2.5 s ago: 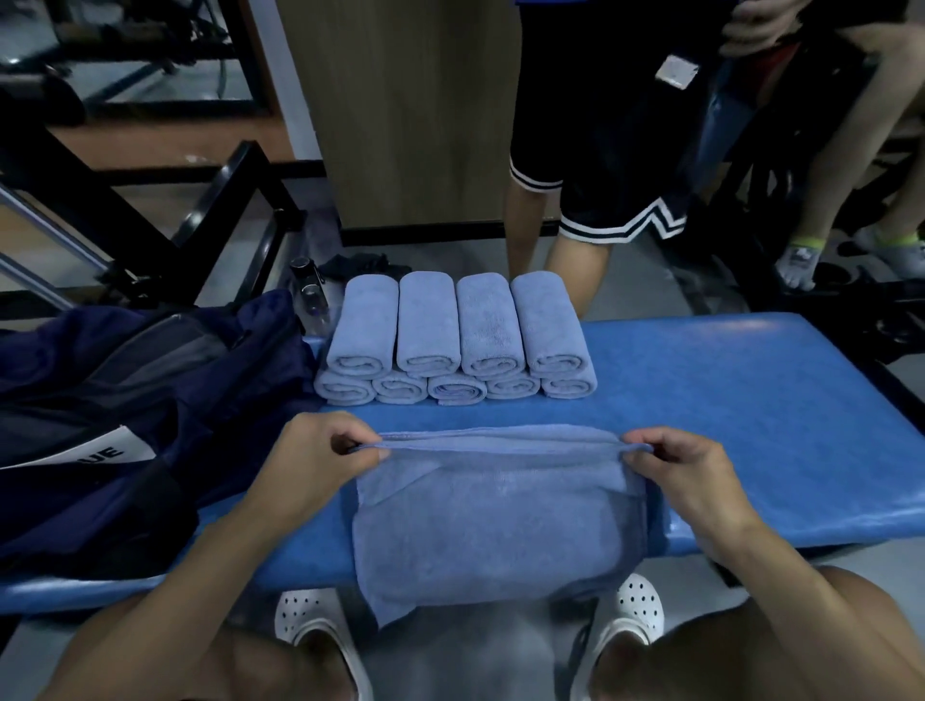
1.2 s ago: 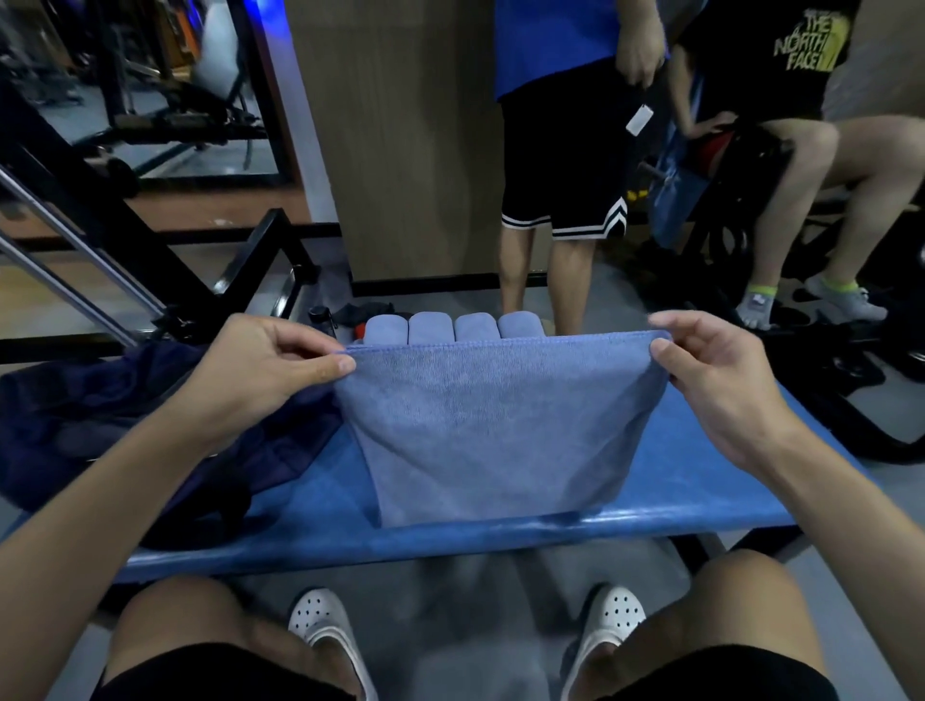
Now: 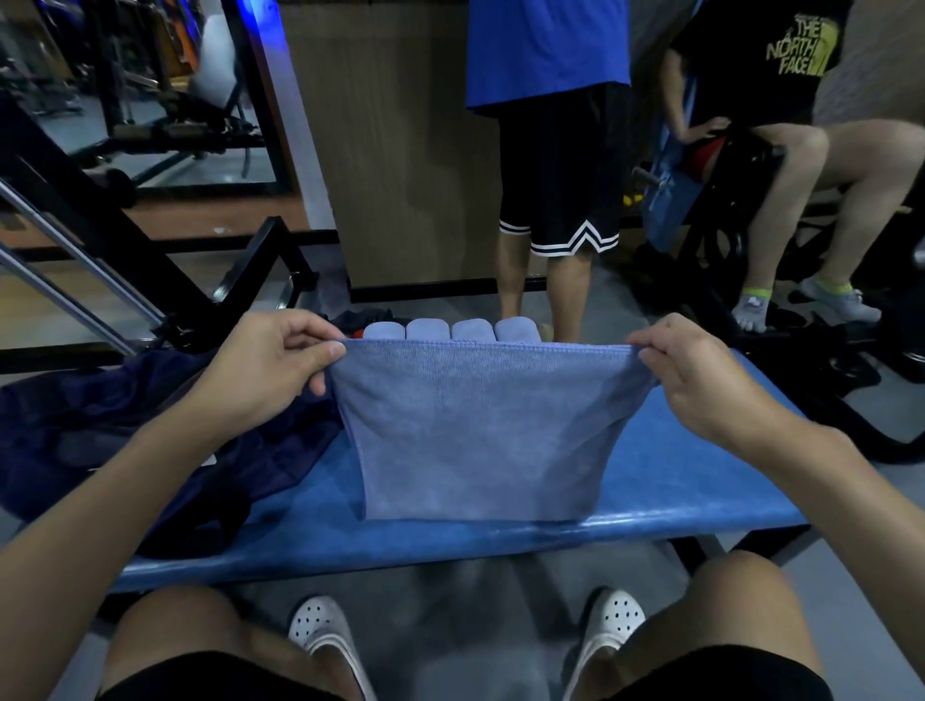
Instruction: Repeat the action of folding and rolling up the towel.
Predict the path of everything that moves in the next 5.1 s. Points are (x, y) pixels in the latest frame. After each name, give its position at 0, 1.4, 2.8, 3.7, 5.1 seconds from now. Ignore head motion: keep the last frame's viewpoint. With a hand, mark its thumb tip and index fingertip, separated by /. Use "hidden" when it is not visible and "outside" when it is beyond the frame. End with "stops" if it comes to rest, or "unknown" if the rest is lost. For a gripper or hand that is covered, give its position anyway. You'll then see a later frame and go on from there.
light blue towel: (486, 431) (480, 431) (481, 485) (471, 476) (481, 486)
left hand: (335, 346)/(343, 346) (329, 340)/(336, 344) (379, 442)/(380, 450) (392, 441)/(397, 435) (441, 489)/(442, 456)
right hand: (646, 349)/(622, 353) (635, 339)/(626, 344) (572, 433)/(566, 432) (548, 451)/(550, 434) (536, 482)/(540, 474)

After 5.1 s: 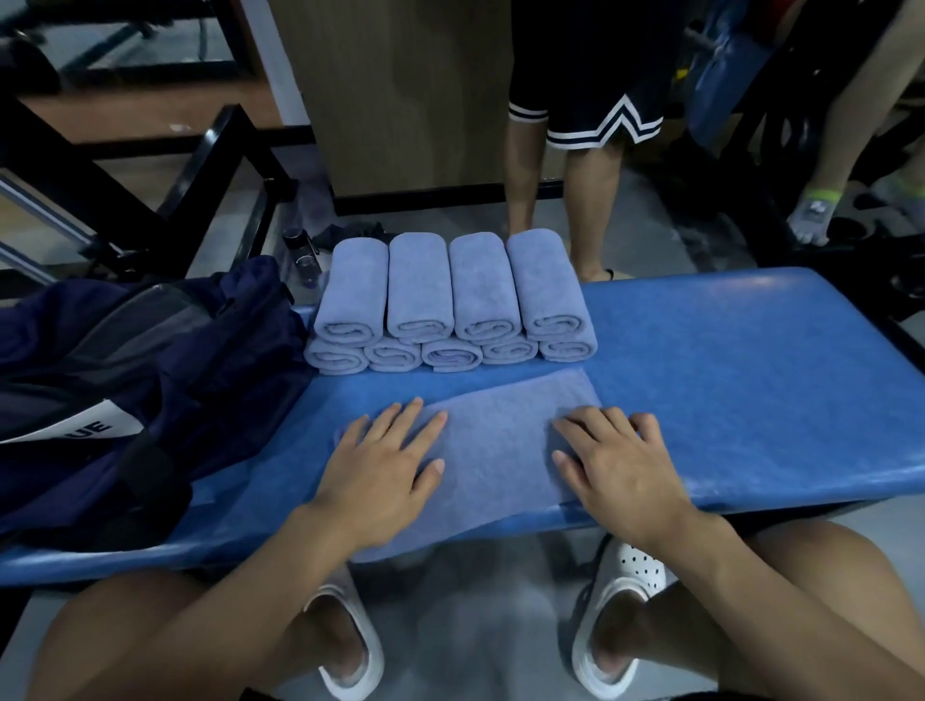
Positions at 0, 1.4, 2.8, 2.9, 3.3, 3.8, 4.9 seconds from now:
light blue towel: (488, 455) (447, 483) (446, 484) (446, 486) (445, 486) (446, 483) (447, 475)
left hand: (438, 462)/(438, 415) (399, 423)/(384, 412) (398, 424)/(409, 409) (397, 432)/(407, 419) (392, 443)/(398, 433) (414, 430)/(409, 406) (410, 429)/(393, 408)
right hand: (561, 453)/(564, 438) (489, 411)/(508, 379) (506, 423)/(495, 415) (513, 429)/(500, 425) (488, 440)/(504, 434) (495, 431)/(516, 417) (488, 441)/(501, 409)

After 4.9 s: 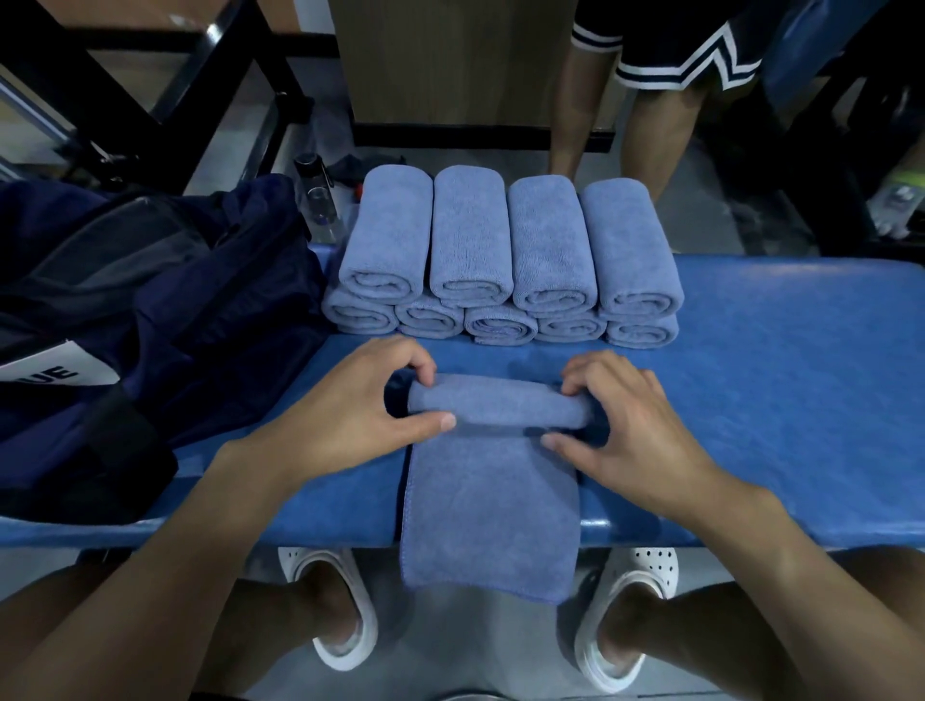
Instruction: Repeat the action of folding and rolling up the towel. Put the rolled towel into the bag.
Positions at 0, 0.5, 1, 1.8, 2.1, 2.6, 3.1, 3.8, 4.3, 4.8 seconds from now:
light blue towel: (493, 477) (493, 486) (499, 436) (510, 467) (509, 456) (506, 331) (505, 230) (438, 193) stops
left hand: (454, 418)/(432, 387) (457, 460)/(452, 379) (460, 425)/(447, 378) (480, 496)/(490, 415) (473, 483)/(479, 401) (454, 326)/(472, 309) (476, 191)/(487, 209) (409, 162)/(396, 192) (151, 193)/(163, 205) outside/(9, 284)
right hand: (544, 438)/(564, 402) (550, 454)/(548, 386) (551, 427)/(562, 383) (545, 468)/(536, 394) (547, 477)/(547, 425) (543, 355)/(553, 339) (515, 233)/(550, 185) (430, 199)/(469, 180) (265, 252)/(275, 221) (208, 304)/(202, 282)

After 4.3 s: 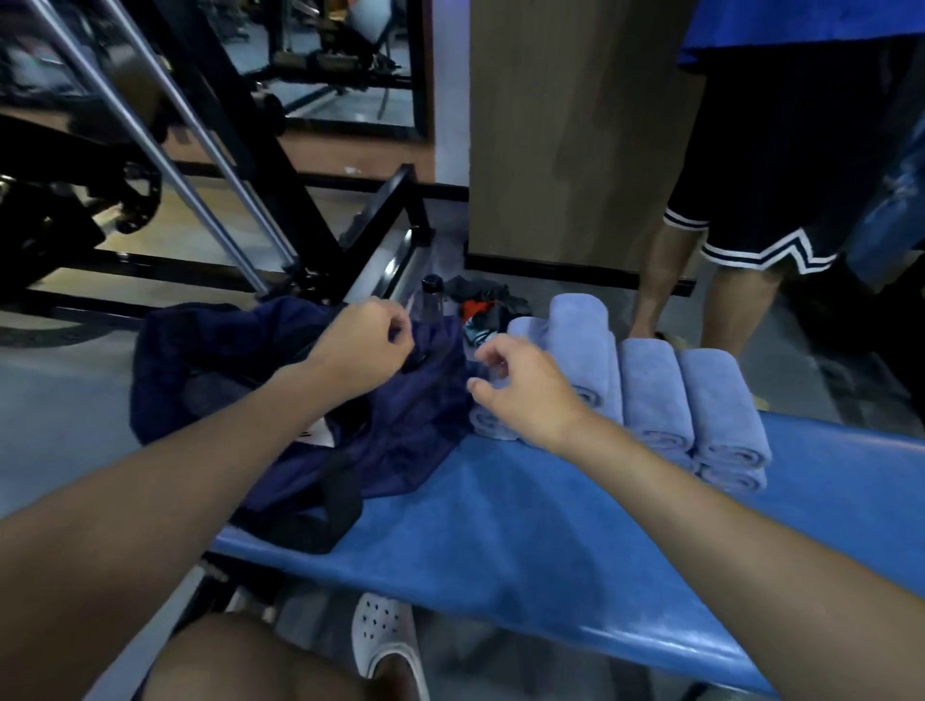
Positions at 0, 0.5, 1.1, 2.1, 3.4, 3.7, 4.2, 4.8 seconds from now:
navy duffel bag: (303, 419) (322, 410) (327, 411) (288, 376) outside outside (880, 562) (880, 562)
stack of rolled blue towels: (636, 408) (636, 408) (636, 408) (636, 408) (636, 408) (636, 408) (636, 408) (608, 403)
left hand: (402, 333)/(406, 340) (281, 384)/(282, 368) (211, 372)/(230, 339) (116, 287)/(88, 272) outside/(919, 448) outside (831, 394)/(800, 386) (589, 327)/(539, 315)
right hand: (469, 380)/(474, 359) (409, 403)/(408, 387) (434, 412)/(440, 408) (435, 331)/(442, 330) outside outside (808, 372)/(807, 380) (665, 350)/(725, 349)

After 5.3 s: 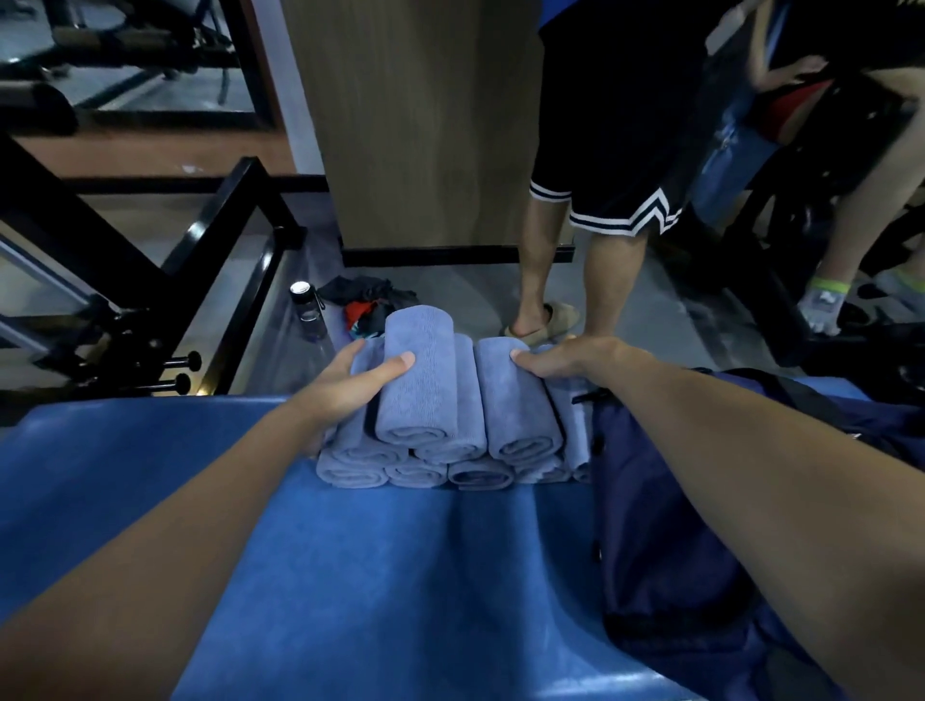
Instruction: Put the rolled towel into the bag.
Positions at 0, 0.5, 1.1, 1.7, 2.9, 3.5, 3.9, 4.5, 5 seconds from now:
light blue towel: (418, 376) (359, 397) (270, 426) (237, 430) (208, 427) (208, 427) (208, 427) (211, 414) (275, 390)
navy duffel bag: (730, 549) (730, 549) (730, 549) (730, 549) (786, 551) (685, 537) (682, 522) stops
stack of rolled blue towels: (465, 419) (424, 437) (348, 472) (321, 471) (297, 473) stops
left hand: (408, 350)/(378, 338) (358, 368)/(344, 355) (270, 400)/(269, 379) (238, 417)/(233, 368) (714, 546)/(702, 494) (542, 514)/(521, 449) (442, 472)/(444, 442) (198, 420)/(165, 405) (247, 390)/(244, 358)
right hand: (515, 351)/(560, 343) (447, 368)/(499, 341) (387, 393)/(462, 354) (366, 416)/(439, 370) (832, 579)/(865, 536) (682, 572)/(722, 525) (564, 481)/(565, 447) (216, 442)/(251, 422) (250, 371)/(298, 377)

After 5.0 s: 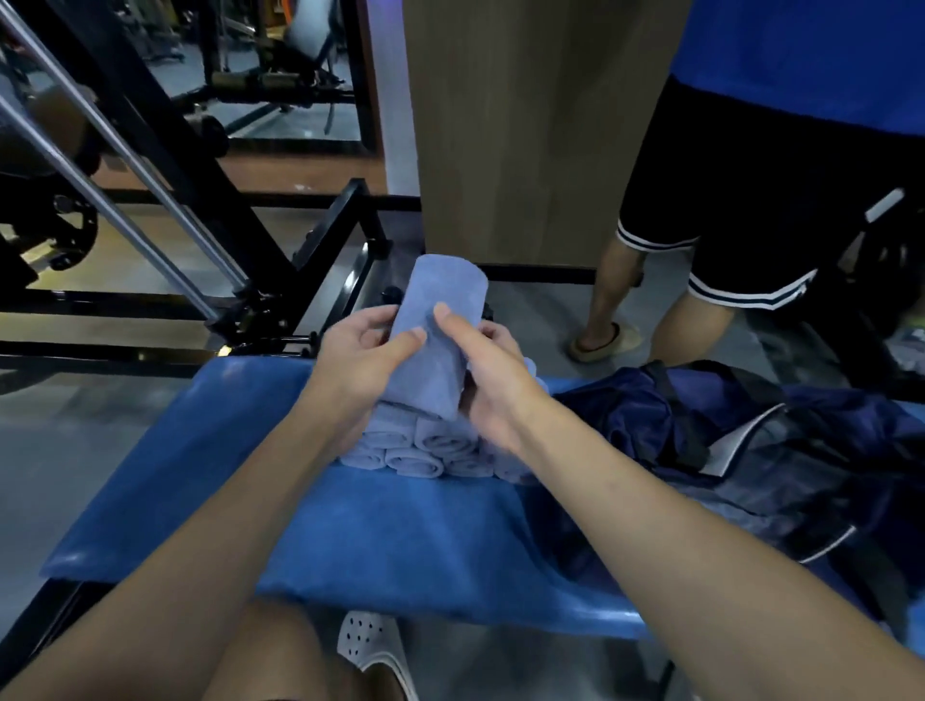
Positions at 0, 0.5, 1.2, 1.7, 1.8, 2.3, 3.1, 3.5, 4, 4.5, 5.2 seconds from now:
light blue towel: (434, 337) (762, 394) (830, 505) (811, 516) (799, 513) (737, 491) (643, 428) (626, 420) (617, 422) (620, 431) (669, 435)
navy duffel bag: (744, 470) (744, 470) (736, 508) (750, 506) (745, 501) (787, 502) (806, 496) (804, 495) (800, 495) (795, 497) (785, 509)
left hand: (422, 332)/(416, 312) (743, 382)/(742, 370) (701, 469)/(712, 433) (663, 392)/(746, 378) (665, 396)/(710, 400) (675, 421)/(726, 320) (679, 436)/(749, 327) (664, 439)/(732, 329) (653, 444)/(715, 333) (645, 449)/(707, 340) (667, 453)/(712, 350)
right hand: (429, 316)/(446, 332) (754, 369)/(775, 347) (825, 478)/(886, 430) (797, 486)/(846, 431) (786, 482)/(827, 427) (718, 476)/(742, 433) (633, 397)/(669, 391) (602, 434)/(653, 397) (603, 449)/(637, 402) (605, 455)/(626, 401) (670, 450)/(667, 417)

